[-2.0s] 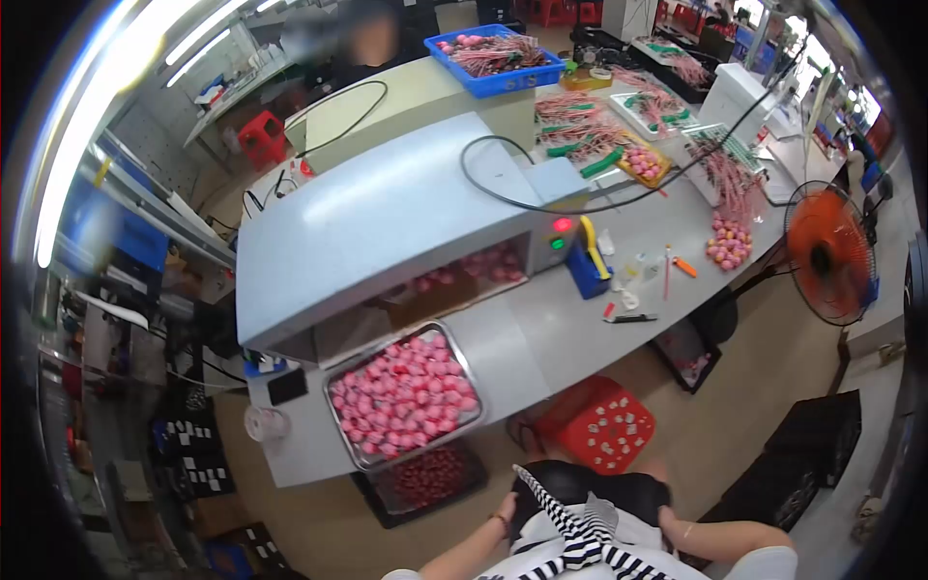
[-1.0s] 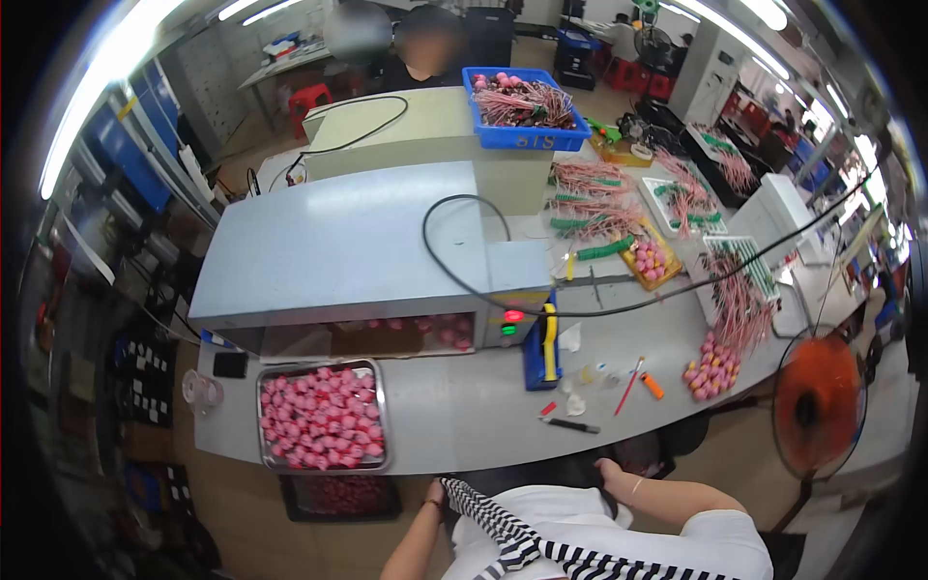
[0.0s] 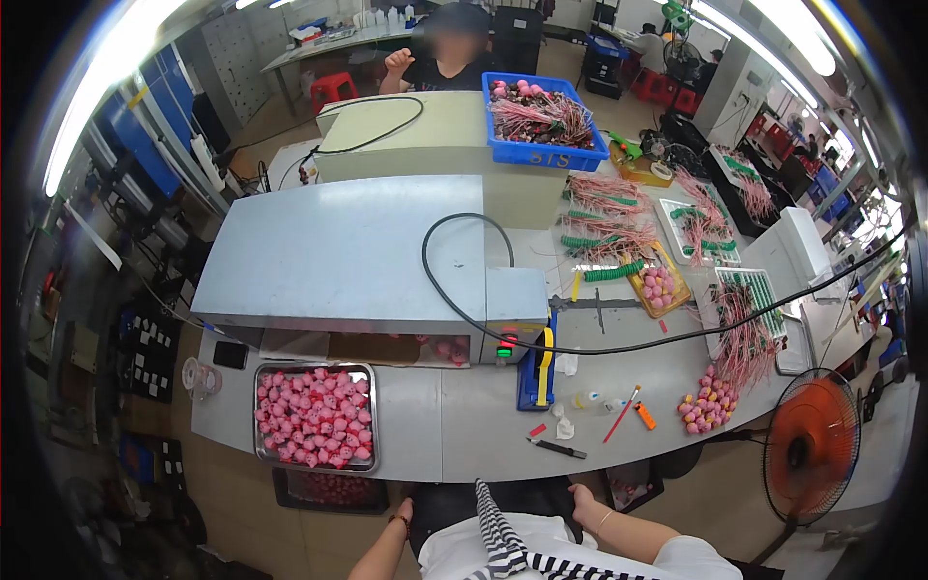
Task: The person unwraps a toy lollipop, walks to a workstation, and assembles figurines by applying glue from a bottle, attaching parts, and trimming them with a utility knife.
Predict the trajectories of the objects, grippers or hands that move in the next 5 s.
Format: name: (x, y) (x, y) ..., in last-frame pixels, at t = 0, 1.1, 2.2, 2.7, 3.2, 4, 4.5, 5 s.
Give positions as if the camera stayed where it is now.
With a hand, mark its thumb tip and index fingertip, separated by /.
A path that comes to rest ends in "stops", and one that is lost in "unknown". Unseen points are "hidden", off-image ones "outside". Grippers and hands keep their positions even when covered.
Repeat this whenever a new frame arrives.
left hand: (412, 499)/(425, 505) (400, 491)/(404, 497) (396, 463)/(402, 477) (396, 464)/(398, 478) (397, 464)/(401, 478) (445, 489)/(438, 488) (468, 501)/(465, 493) (452, 509)/(451, 498)

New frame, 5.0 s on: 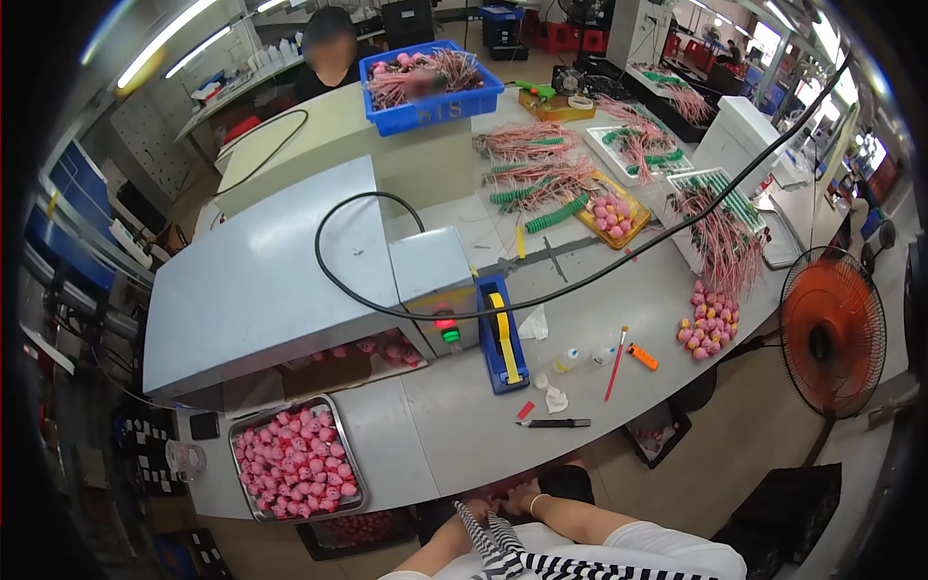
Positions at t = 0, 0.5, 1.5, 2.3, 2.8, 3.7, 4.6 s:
pink figurine with red feet: hidden hidden hidden hidden hidden (482, 432) (464, 437)
white glue bottle with blue nozzle: (599, 358) (599, 358) (599, 358) (599, 358) (599, 358) (599, 358) (502, 425)
left hand: (472, 517)/(468, 506) (489, 481)/(483, 469) (498, 486)/(494, 478) (482, 486)/(480, 475) (372, 377)/(363, 362) (484, 434)/(487, 422) (469, 452)/(462, 427)
right hand: (498, 500)/(508, 485) (493, 483)/(495, 472) (506, 496)/(510, 493) (506, 474)/(504, 466) (532, 467)/(530, 468) (606, 394)/(617, 383) (508, 431)/(501, 397)

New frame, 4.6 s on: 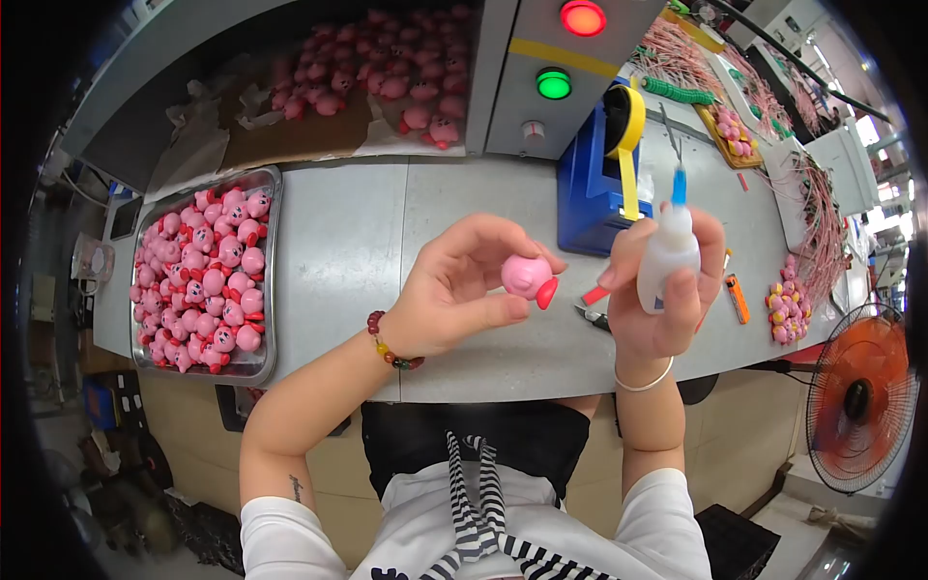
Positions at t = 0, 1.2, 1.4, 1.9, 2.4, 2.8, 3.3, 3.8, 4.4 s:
pink figurine with red feet: (528, 278) (516, 274) (515, 273) (513, 271) (510, 267) (511, 280) (512, 289) (517, 280) (522, 288)
white glue bottle with blue nozzle: (668, 261) (646, 289) (643, 289) (640, 285) (679, 268) (679, 268) (678, 267) (683, 269) (674, 283)
left hand: (527, 319)/(534, 250) (528, 316)/(525, 266) (529, 311)/(526, 264) (526, 313)/(522, 268) (520, 297)/(520, 274) (524, 317)/(521, 290) (527, 326)/(522, 299) (523, 328)/(522, 270) (523, 322)/(525, 277)
right hand: (689, 278)/(665, 203) (680, 323)/(621, 245) (673, 315)/(616, 243) (667, 298)/(610, 241) (727, 283)/(661, 231) (728, 277)/(662, 236) (729, 275)/(662, 236) (731, 278)/(667, 239) (719, 298)/(649, 256)

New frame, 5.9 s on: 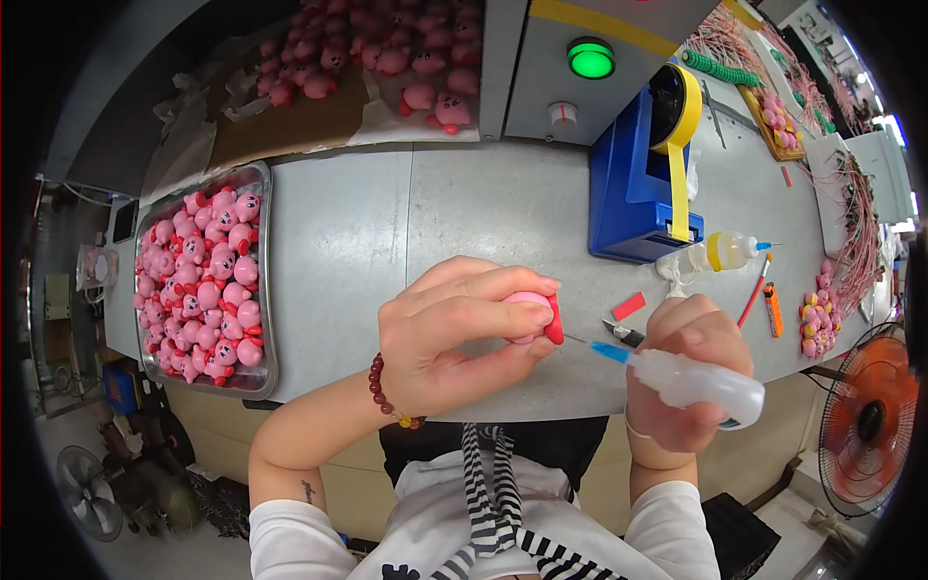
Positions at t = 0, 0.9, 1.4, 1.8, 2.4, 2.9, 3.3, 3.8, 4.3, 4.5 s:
pink figurine with red feet: hidden hidden (528, 315) (548, 341) (557, 355) (556, 354) (557, 362) (565, 360) (564, 348) (571, 363)
white glue bottle with blue nozzle: (696, 386) (677, 392) (793, 362) (767, 328) (748, 309) stops
crumpled white tissue: hidden hidden (684, 319) (684, 319) (698, 324) (708, 359) (619, 391) (597, 341) (635, 359) (657, 385)
right hand: (683, 431)/(665, 335) (657, 428)/(653, 337) (801, 398)/(819, 334) (768, 332)/(792, 316) (700, 327)/(715, 317) (697, 357)/(711, 353) (607, 399)/(628, 376) (590, 351)/(591, 333) (642, 351)/(650, 335) (669, 383)/(680, 364)

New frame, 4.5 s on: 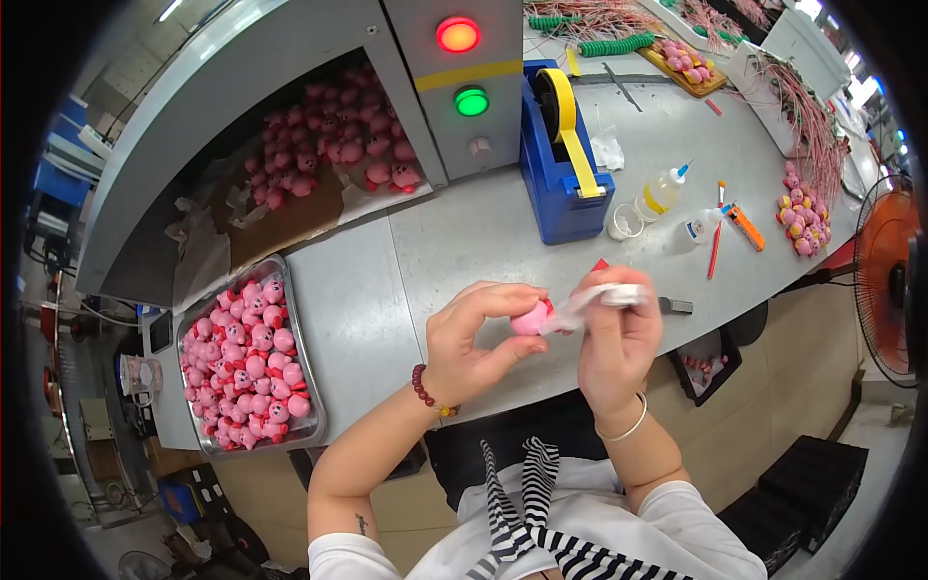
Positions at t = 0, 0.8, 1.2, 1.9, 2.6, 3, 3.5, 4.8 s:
pink figurine with red feet: (532, 316) (521, 321) (508, 322) (512, 317) (518, 323) (515, 326) stops
crumpled white tissue: (594, 302) (584, 270) (538, 263) stops
black utility knife: (668, 304) (668, 304) (626, 302) (559, 343) (558, 341) (557, 342) stops
left hand: (542, 345)/(524, 302) (531, 356)/(519, 304) (521, 348)/(510, 307) (535, 348)/(520, 286) stops
right hand: (607, 297)/(612, 281) (591, 289)/(593, 255) (619, 298)/(626, 275) (572, 350)/(568, 325) (566, 350)/(565, 324) (562, 352)/(562, 327) stops

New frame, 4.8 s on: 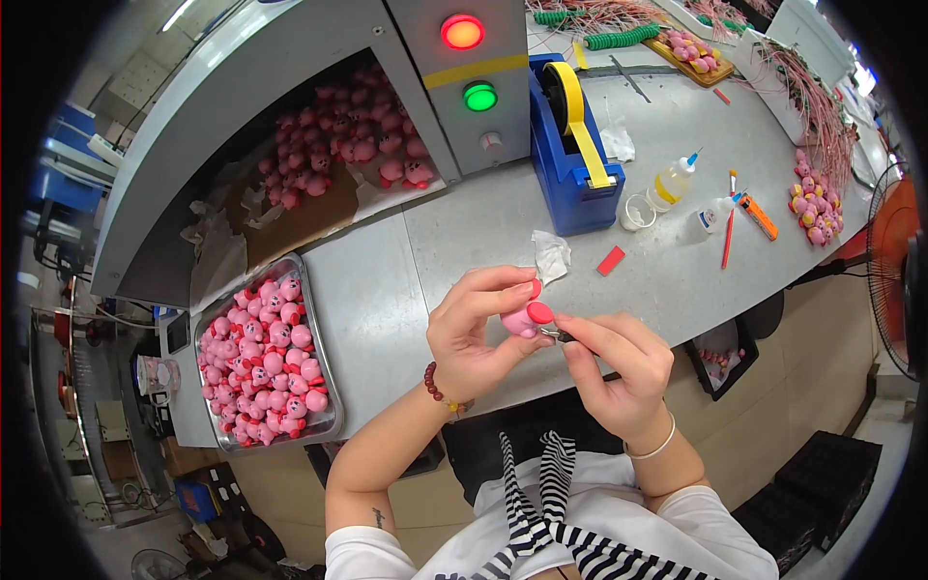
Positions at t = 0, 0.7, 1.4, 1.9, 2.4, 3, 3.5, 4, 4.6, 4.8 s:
black utility knife: (567, 336) (585, 333) (581, 335) (581, 336) (581, 337) (586, 340) (585, 341) (586, 343) (591, 338) (609, 340)
left hand: (550, 339)/(529, 291) (554, 354)/(546, 288) (551, 351)/(544, 296) (551, 352)/(544, 300) (551, 360)/(547, 302) (548, 360)/(548, 301) (548, 365)/(542, 301) (551, 361)/(546, 303) (548, 358)/(541, 299) (531, 349)/(532, 283)
right hand: (572, 344)/(570, 319) (563, 332)/(578, 324) (559, 331)/(571, 325) (561, 332)/(571, 328) (558, 336)/(572, 328) (561, 338)/(575, 331) (562, 339)/(575, 333) (561, 339)/(575, 332) (567, 335)/(581, 330) (579, 334)/(593, 328)

